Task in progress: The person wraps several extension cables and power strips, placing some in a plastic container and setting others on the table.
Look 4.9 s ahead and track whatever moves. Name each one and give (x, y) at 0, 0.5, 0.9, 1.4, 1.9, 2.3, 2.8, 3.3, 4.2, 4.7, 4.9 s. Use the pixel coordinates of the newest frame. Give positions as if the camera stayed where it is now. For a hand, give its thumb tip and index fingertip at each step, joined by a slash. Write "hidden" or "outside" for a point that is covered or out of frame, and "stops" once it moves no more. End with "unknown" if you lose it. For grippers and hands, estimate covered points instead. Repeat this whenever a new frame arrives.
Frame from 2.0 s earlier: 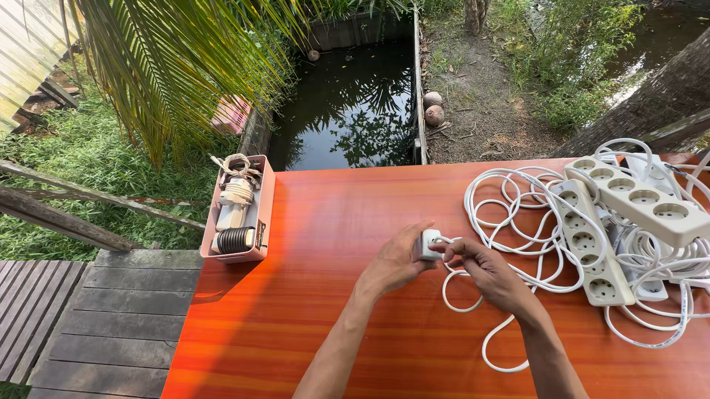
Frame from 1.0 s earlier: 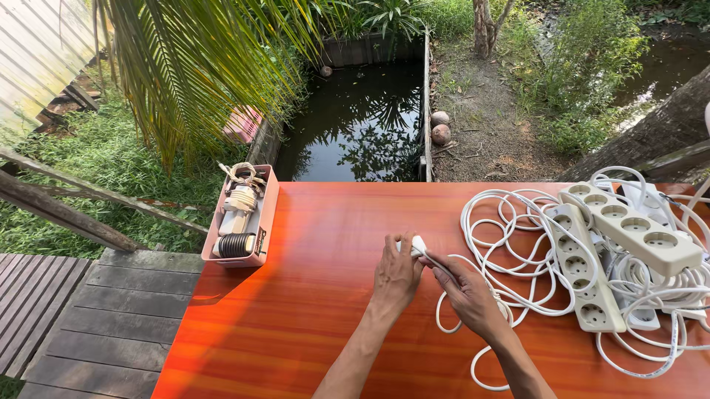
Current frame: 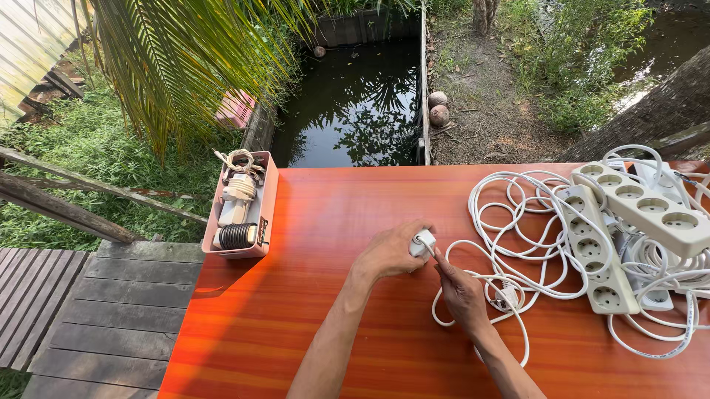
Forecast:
small white power strip with cord: (420, 246) (420, 255) (419, 255) (417, 254) (414, 259) (413, 259) (415, 263) (414, 267) (415, 273) (416, 267) (408, 260)
left hand: (424, 258)/(430, 231) (440, 244)/(430, 239) (433, 241)/(427, 238) (426, 235)/(424, 229) (416, 228)/(412, 222) (410, 228)/(408, 223) (410, 235)/(407, 220) (407, 242)/(400, 226) (413, 246)/(409, 247) (404, 234)/(405, 246) (392, 227)/(403, 243)
right hand: (437, 272)/(437, 248) (434, 276)/(436, 253) (432, 275)/(432, 252) (438, 273)/(426, 248) (426, 266)/(419, 238) (412, 274)/(418, 240) (407, 275)/(414, 240) (407, 278)/(411, 247) (408, 282)/(414, 247) (411, 290)/(413, 262) (416, 276)/(412, 251)

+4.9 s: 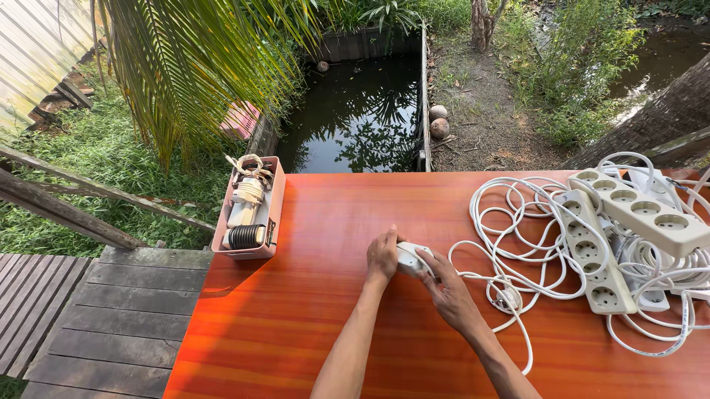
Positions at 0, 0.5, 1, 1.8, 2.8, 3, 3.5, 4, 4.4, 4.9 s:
small white power strip with cord: (410, 259) (405, 250) (405, 249) (406, 249) (401, 252) (418, 250) (424, 253) stops
left hand: (394, 227)/(405, 243) (384, 217)/(404, 241) (390, 218)/(409, 235) (404, 227)/(418, 225) (394, 224)/(411, 231) (408, 224)/(427, 231) (415, 224)/(433, 231) (419, 223)/(430, 245) stops
right hand: (418, 274)/(415, 249) (407, 267)/(410, 235) (405, 266)/(409, 238) (412, 253)/(409, 228) (408, 253)/(406, 231) (424, 252)/(423, 230) (431, 253)/(431, 231) (436, 249)/(434, 229) (436, 250)/(435, 230) (452, 240)/(447, 230)

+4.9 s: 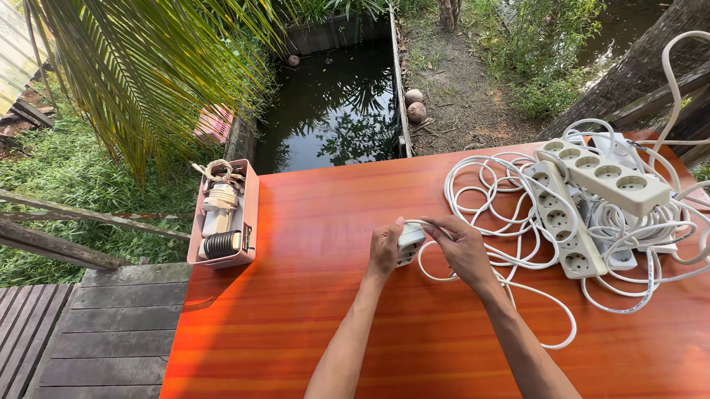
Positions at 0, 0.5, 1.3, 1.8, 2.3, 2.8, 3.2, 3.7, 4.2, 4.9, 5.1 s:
small white power strip with cord: (408, 243) (410, 241) (419, 237) (416, 236) (416, 236) (425, 238) (425, 241) (418, 241) (410, 241) (413, 237) (417, 237)
left hand: (398, 220)/(414, 236) (397, 221)/(406, 241) (403, 227)/(413, 236) (402, 225)/(414, 220) (405, 225)/(416, 222) (415, 228)/(420, 214) (418, 228)/(405, 208) (408, 237)/(419, 250) (415, 232)/(423, 234) (414, 224)/(419, 229) (419, 221)/(421, 228)
right hand: (429, 229)/(423, 219) (430, 227)/(427, 219) (414, 247)/(434, 224) (413, 244)/(431, 220) (429, 236)/(427, 222) (452, 223)/(444, 212) (422, 263)/(418, 225) (418, 253)/(420, 221) (416, 244)/(413, 217) (443, 219)/(441, 213) (439, 230)/(439, 229)

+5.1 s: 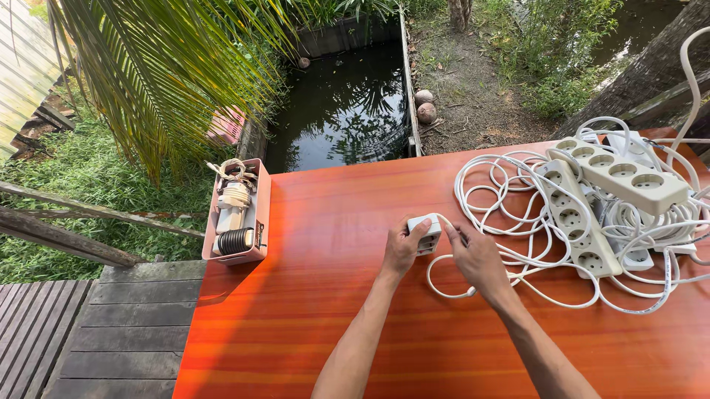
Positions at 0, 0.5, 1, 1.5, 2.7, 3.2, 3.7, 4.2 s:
small white power strip with cord: (425, 235) (429, 229) (425, 229) (427, 228) (420, 220) (417, 225) (425, 235) (423, 236)
left hand: (426, 220)/(428, 227) (434, 219)/(426, 222) (431, 217)/(416, 225) (434, 220)/(419, 227) (423, 206)/(410, 223) (407, 214)/(410, 198) (421, 234)/(434, 222) (427, 225)/(423, 225)
right hand: (447, 228)/(447, 227) (422, 250)/(450, 218) (426, 243)/(443, 207) (429, 245)/(440, 206) (407, 228)/(433, 201) (406, 232)/(425, 206) (423, 241)/(427, 218) (425, 234)/(431, 216)

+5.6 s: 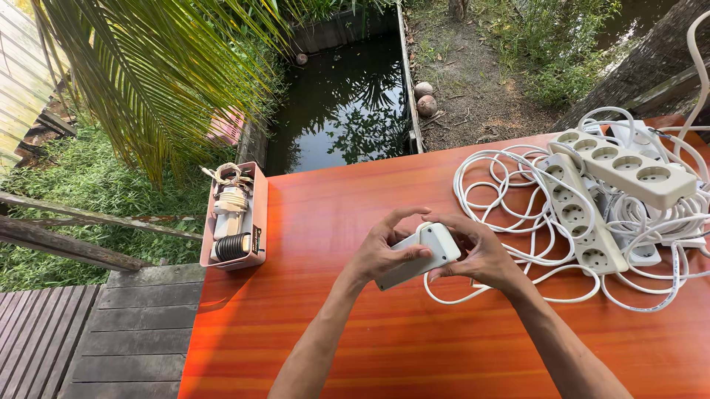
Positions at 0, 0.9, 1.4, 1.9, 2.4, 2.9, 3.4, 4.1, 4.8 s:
small white power strip with cord: (417, 255) (412, 232) (419, 218) (422, 206) (427, 217) (403, 214) (410, 216) (379, 202) (398, 212)
left hand: (424, 254)/(425, 213) (429, 236)/(417, 197) (435, 235)/(424, 192) (440, 231)/(429, 184) (448, 236)/(439, 198) (418, 225)/(405, 195) (424, 227)/(411, 195) (397, 201)/(380, 173) (415, 215)/(399, 184)
right hand: (434, 278)/(425, 220) (429, 248)/(429, 247) (461, 252)/(461, 246) (450, 223)/(439, 214) (453, 222)/(448, 218) (498, 186)/(491, 182) (505, 180)/(504, 175) (528, 198)/(513, 205) (441, 238)/(437, 230)

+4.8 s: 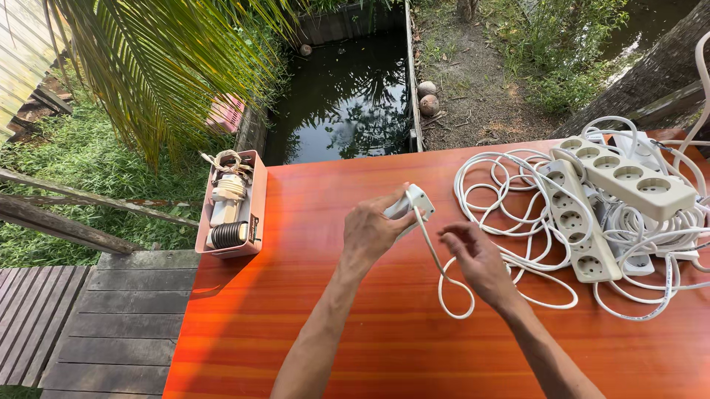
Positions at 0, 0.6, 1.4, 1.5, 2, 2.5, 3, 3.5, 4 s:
small white power strip with cord: (406, 211) (452, 245) (456, 262) (458, 264) (455, 245) (449, 238) (457, 244) (465, 240) (467, 241)
left hand: (423, 215)/(408, 183) (464, 270)/(453, 232) (467, 290)/(454, 214) (467, 295)/(456, 216) (462, 266)/(453, 211) (451, 240)/(440, 199) (445, 282)/(447, 223) (458, 259)/(445, 216) (465, 258)/(449, 225)
right hand: (447, 239)/(444, 231) (467, 223)/(462, 211) (477, 228)/(476, 231) (477, 230)/(477, 234) (490, 222)/(475, 225) (461, 241)/(457, 217) (486, 217)/(472, 228) (494, 224)/(477, 217) (493, 236)/(485, 219)

